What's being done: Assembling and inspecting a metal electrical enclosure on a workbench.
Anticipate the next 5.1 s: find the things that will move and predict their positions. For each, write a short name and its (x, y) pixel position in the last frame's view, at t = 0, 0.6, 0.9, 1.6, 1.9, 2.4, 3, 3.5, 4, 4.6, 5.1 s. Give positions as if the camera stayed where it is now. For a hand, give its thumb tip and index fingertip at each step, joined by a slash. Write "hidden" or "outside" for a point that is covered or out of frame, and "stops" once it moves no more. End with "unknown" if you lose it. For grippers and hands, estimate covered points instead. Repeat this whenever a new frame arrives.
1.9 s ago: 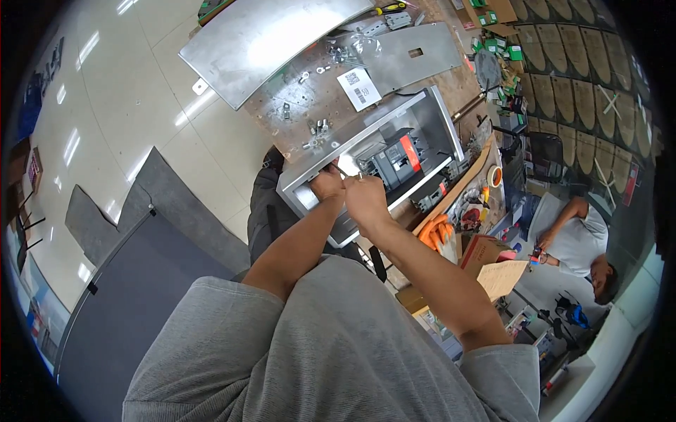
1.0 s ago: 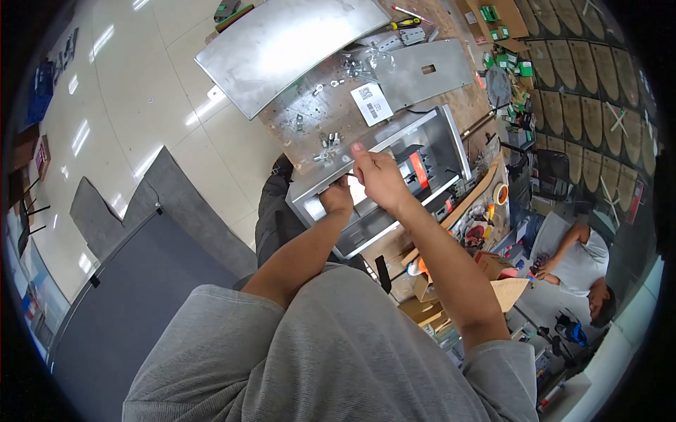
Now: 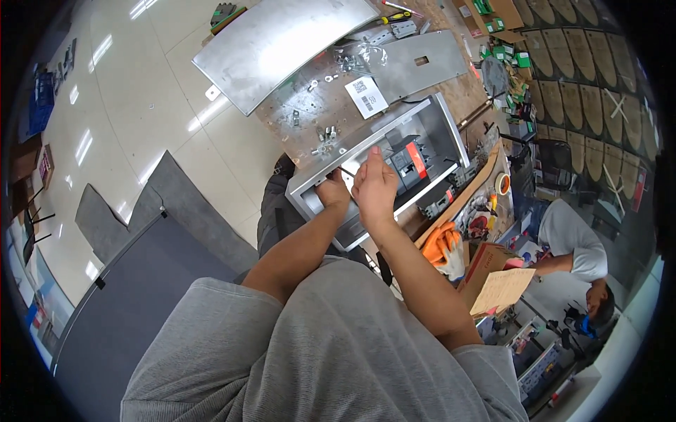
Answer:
right hand: (375, 148)/(365, 178) (356, 153)/(359, 184) (364, 150)/(365, 181) (357, 146)/(358, 178) (365, 147)/(361, 177) (381, 147)/(376, 177) (372, 146)/(365, 176) (368, 148)/(361, 178) (364, 156)/(358, 185) (362, 151)/(365, 182) (370, 150)/(364, 180)

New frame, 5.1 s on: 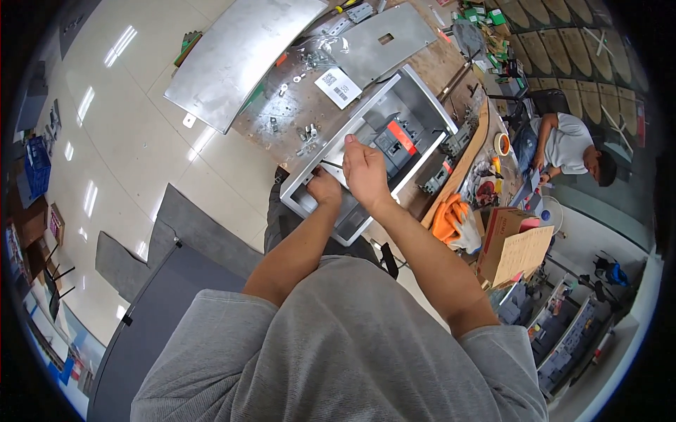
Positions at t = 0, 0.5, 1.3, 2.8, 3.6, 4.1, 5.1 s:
screwdriver with dark shaft: (341, 167) (341, 168) (337, 167) (332, 165) (319, 169) (331, 160) (333, 164)
left hand: (318, 166)/(317, 168) (316, 165)/(317, 168) (331, 152)/(322, 163) (333, 153)/(326, 168) (342, 161)/(335, 168) (338, 157)/(333, 162) (334, 157)/(332, 165)
right hand: (347, 138)/(349, 169) (348, 137)/(350, 168) (344, 136)/(343, 167) (342, 135)/(343, 165) (325, 205)/(324, 178) (345, 174)/(331, 159) (352, 176)/(353, 171)

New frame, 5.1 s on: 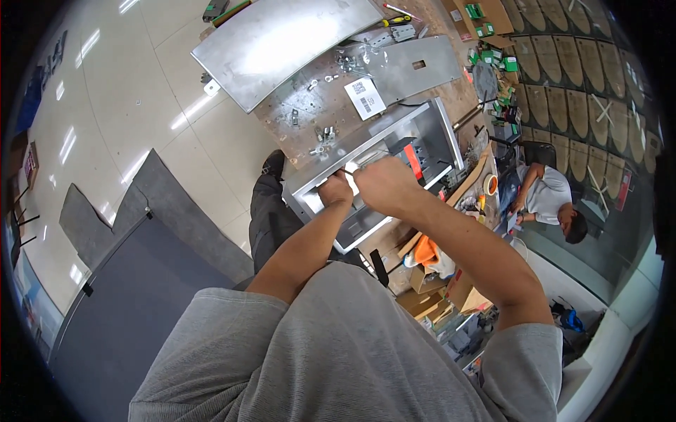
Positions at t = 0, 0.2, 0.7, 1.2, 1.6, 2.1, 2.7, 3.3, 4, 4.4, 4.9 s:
screwdriver with dark shaft: (352, 174) (352, 177) (352, 177) (352, 180) (404, 203) (402, 229) (372, 205) (355, 192) stops
left hand: (339, 164)/(334, 171) (337, 164)/(332, 172) (336, 167)/(332, 175) (338, 164)/(334, 175) (337, 161)/(318, 168) (325, 166)/(319, 166) (316, 164)/(314, 161) (321, 166)/(320, 168) (322, 167)/(322, 170) (333, 167)/(329, 175) (338, 161)/(328, 166)
right hand: (369, 189)/(369, 185) (368, 192)/(368, 187) (363, 189)/(364, 189) (356, 185)/(361, 188) (410, 212)/(412, 219) (409, 238)/(408, 239) (378, 214)/(379, 216) (363, 203)/(364, 203) (358, 193)/(362, 196) (360, 193)/(363, 196) (359, 201)/(361, 201)

